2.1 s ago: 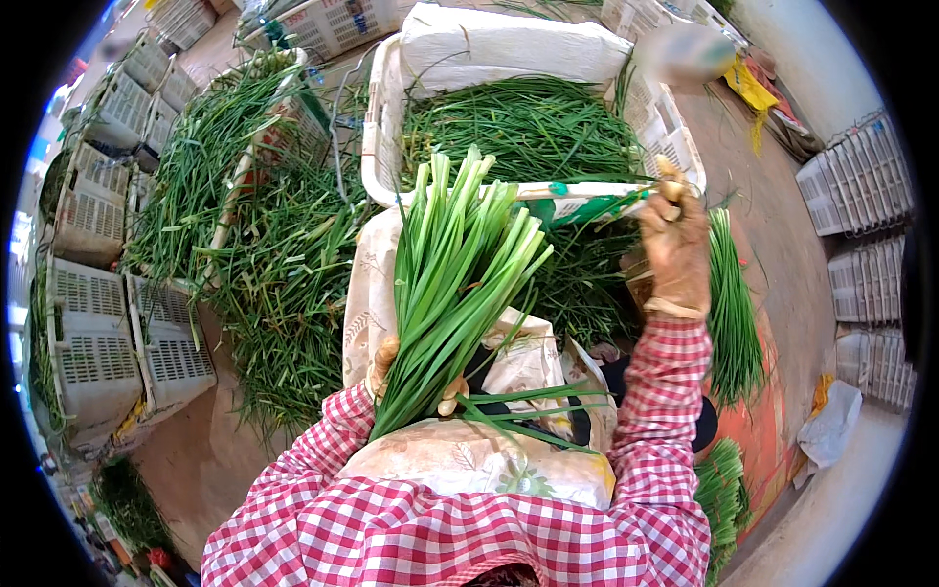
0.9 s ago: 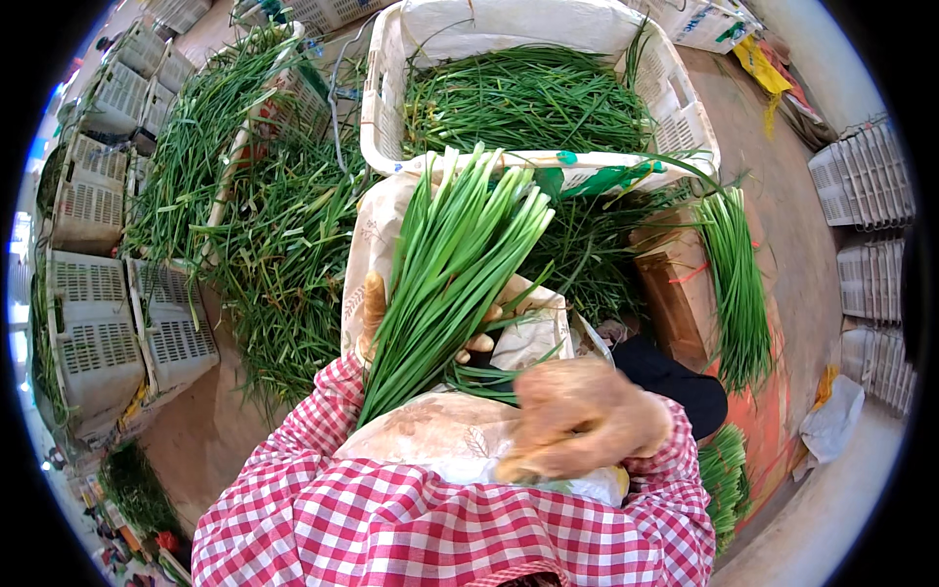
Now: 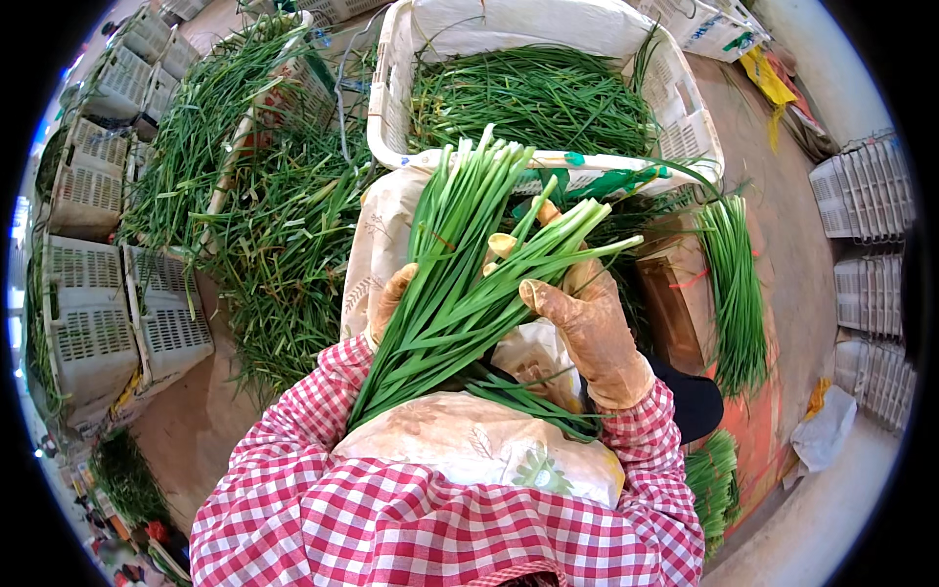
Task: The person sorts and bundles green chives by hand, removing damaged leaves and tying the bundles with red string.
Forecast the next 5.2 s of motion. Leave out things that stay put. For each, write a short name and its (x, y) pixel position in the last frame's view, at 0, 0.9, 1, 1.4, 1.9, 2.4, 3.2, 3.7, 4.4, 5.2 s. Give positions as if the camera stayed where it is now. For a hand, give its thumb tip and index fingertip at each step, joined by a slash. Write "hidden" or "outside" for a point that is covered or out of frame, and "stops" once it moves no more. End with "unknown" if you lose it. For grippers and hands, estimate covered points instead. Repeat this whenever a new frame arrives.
bunch of green chives: (455, 286) (448, 279) (449, 281) (445, 275) (458, 295) (473, 285) (458, 289) (544, 240) (691, 274) (595, 263)
left hand: (413, 271)/(467, 265) (403, 272)/(454, 266) (403, 276)/(450, 267) (366, 255)/(442, 247) (359, 248)/(438, 239) (375, 261)/(447, 250) (362, 288)/(416, 266) (532, 301)/(513, 217) (552, 335)/(590, 304) (558, 149)/(595, 137)
right hand: (532, 279)/(539, 213) (514, 286)/(517, 253) (499, 288)/(503, 254) (500, 291)/(505, 283) (488, 390)/(495, 388) (430, 372)/(443, 373) (620, 308)/(607, 313) (586, 260)/(521, 231) (694, 265)/(654, 268) (633, 234)/(613, 210)

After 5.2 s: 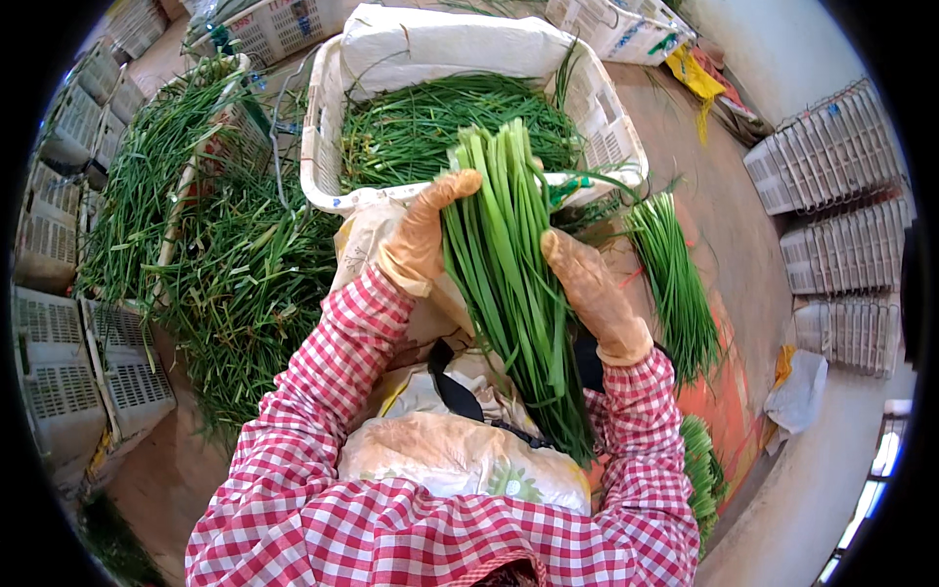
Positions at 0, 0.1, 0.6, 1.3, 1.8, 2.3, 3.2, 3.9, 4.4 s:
bunch of green chives: (516, 279) (502, 284) (512, 298) (491, 153) (375, 32) (433, 174) (415, 223) (407, 229) (439, 218)
left hand: (468, 177)/(505, 160) (468, 173)/(498, 122) (477, 172)/(499, 162) (568, 44)/(580, 42) unknown
right hand: (550, 245)/(531, 226) (533, 253)/(506, 249) (479, 240)/(499, 114) (585, 286)/(580, 192) (544, 329)/(548, 323) (567, 337)/(577, 321) (465, 222)/(464, 200) (684, 234)/(662, 228) (629, 313)/(632, 306)

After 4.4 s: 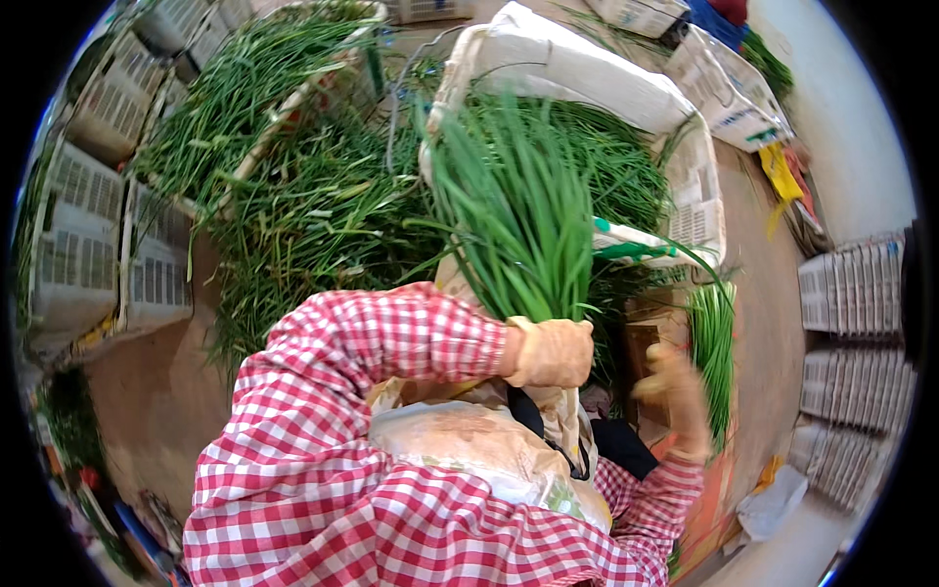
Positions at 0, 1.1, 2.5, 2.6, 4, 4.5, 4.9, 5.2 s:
bunch of green chives: (528, 235) (509, 217) (725, 277) (735, 285) (729, 447) (736, 439) (744, 411) (721, 353)
left hand: (562, 353)/(564, 342) (554, 368)/(562, 360) (819, 281)/(834, 238) (826, 292)/(831, 252) (638, 298)/(633, 292) (476, 355)/(464, 343) (694, 258)/(710, 225) (645, 164)/(645, 158)
right hand: (665, 372)/(668, 367) (606, 238)/(574, 242) (581, 292)/(750, 190) (600, 291)/(769, 208) (721, 438)/(730, 436) (734, 433)/(748, 430) (738, 408)/(759, 398) (714, 353)/(742, 338)

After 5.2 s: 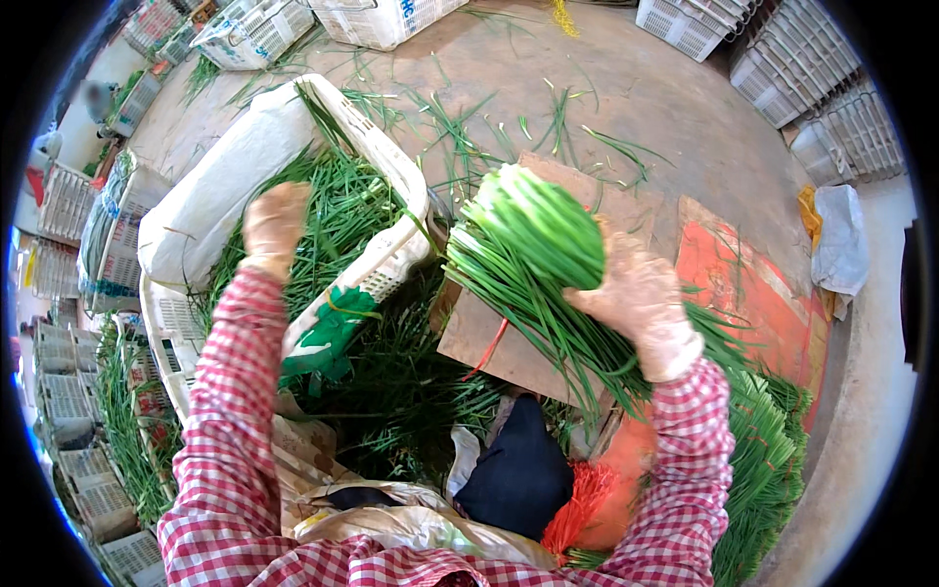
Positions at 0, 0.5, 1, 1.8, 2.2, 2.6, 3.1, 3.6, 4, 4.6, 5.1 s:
bunch of green chives: (587, 279) (573, 283) (585, 294) (576, 309) (569, 299) (555, 276) (547, 276) (567, 286) (594, 314) (579, 305) (580, 299)
red string: (494, 342) (494, 342) (494, 342) (494, 342) (494, 342) (494, 342) (494, 342) (494, 342) (494, 342) (494, 342) (569, 229)
small handful of chives: hidden hidden hidden hidden hidden hidden (590, 260) (618, 248) (806, 440) (623, 477) hidden
left hand: (303, 200)/(302, 190) (429, 296)/(450, 281) (558, 244)/(550, 234) (559, 240)/(543, 241) (557, 254)/(539, 254) (564, 290)/(591, 258) (564, 291)/(585, 263) (553, 273)/(573, 227) (561, 248)/(572, 213) (551, 247)/(553, 217) (564, 252)/(551, 244)
right hand: (570, 294)/(607, 221) (527, 316)/(570, 241) (528, 319)/(580, 257) (591, 252)/(589, 251) (629, 169)/(602, 139) (564, 214)/(535, 204) (557, 219)/(557, 207) (599, 166)/(596, 165) (853, 338)/(855, 329) (585, 467)/(600, 450) (593, 216)/(612, 223)

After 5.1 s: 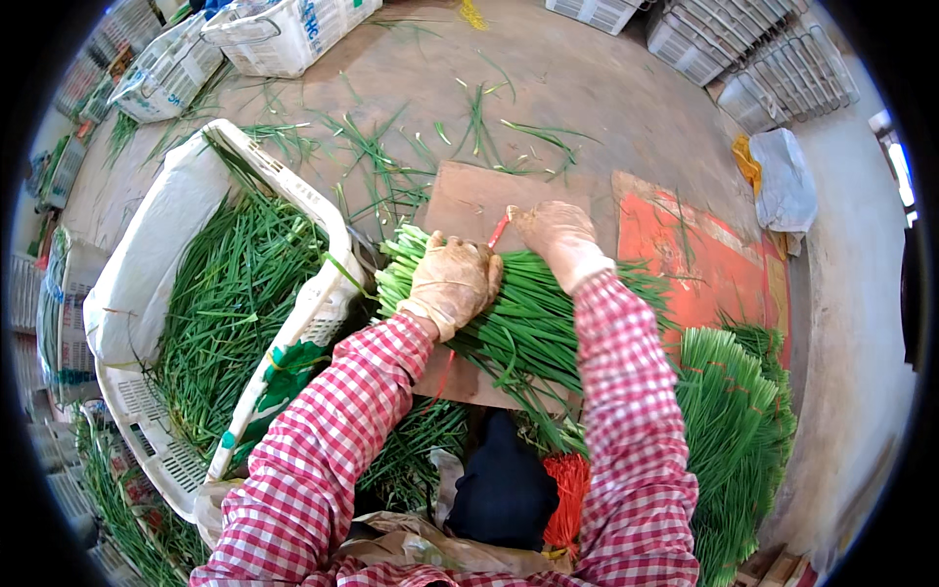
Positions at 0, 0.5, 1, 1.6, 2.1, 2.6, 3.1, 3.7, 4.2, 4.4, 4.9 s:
bunch of green chives: (521, 305) (506, 308) (494, 312) (494, 312) (501, 320) (505, 325) (506, 325) (499, 329) (509, 316) (508, 321) (504, 332)
red string: (497, 233) (475, 207) (466, 217) (451, 226) (469, 298) (454, 276) (454, 281) (495, 292) (478, 314) (485, 339) (498, 341)
left hand: (494, 263)/(480, 256) (496, 266)/(484, 259) (422, 381)/(451, 368) (456, 397)/(467, 385) (468, 314)/(481, 325) (466, 293)/(466, 297) (464, 288)/(467, 293) (486, 302)/(487, 303) (439, 372)/(425, 288) (435, 383)/(415, 313) (488, 364)/(486, 311)
right hand: (517, 219)/(539, 221) (463, 222)/(461, 228) (451, 216)/(448, 218) (451, 236)/(457, 239) (441, 269)/(449, 264) (462, 278)/(453, 276) (465, 290)/(455, 284) (480, 289)/(477, 293) (515, 329)/(502, 333) (544, 336)/(525, 338) (500, 339)/(503, 331)

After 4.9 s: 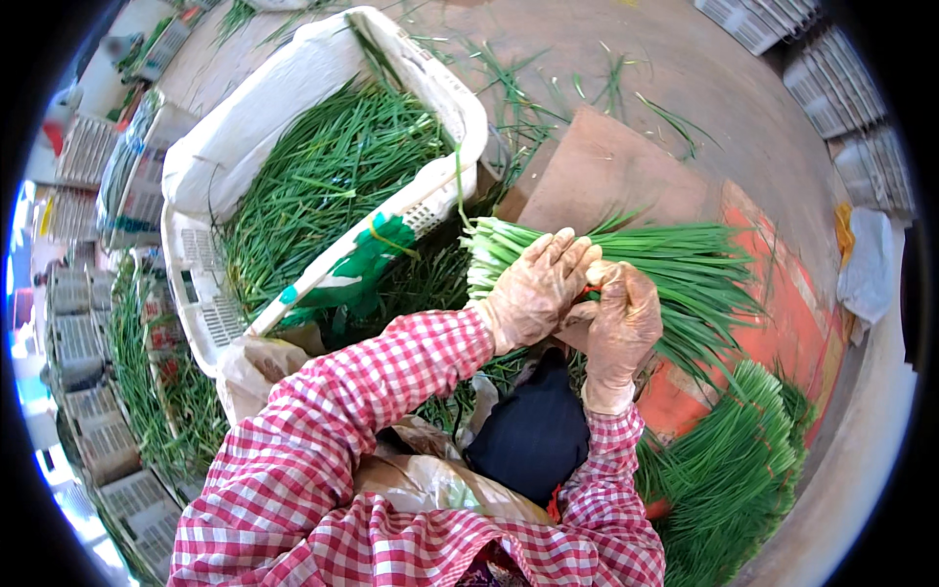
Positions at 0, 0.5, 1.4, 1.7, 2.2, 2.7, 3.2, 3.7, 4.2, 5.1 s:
bunch of green chives: (609, 276) (618, 247) (723, 219) (729, 202) (713, 263) (664, 254) (647, 242) (669, 253) (623, 414) (722, 455)
red string: (590, 291) (564, 248) hidden hidden (613, 277) (587, 255) (604, 304) (619, 348) (630, 390) (755, 424)
left hand: (581, 304)/(598, 251) (590, 196)/(559, 217) (596, 179)/(613, 196) (580, 188)/(602, 194) (635, 217)/(639, 211) (611, 207)/(633, 177) (547, 256)/(567, 200) (561, 247)/(579, 195) (623, 382)/(717, 381) (466, 320)/(506, 286)
right hand: (607, 278)/(611, 273) (579, 308)/(562, 294) (601, 325)/(606, 285) (597, 302)/(603, 264) (573, 296)/(577, 270) (622, 214)/(625, 194) (569, 196)/(559, 196) (565, 306)/(619, 237) (624, 467)/(679, 430) (591, 468)/(592, 474)

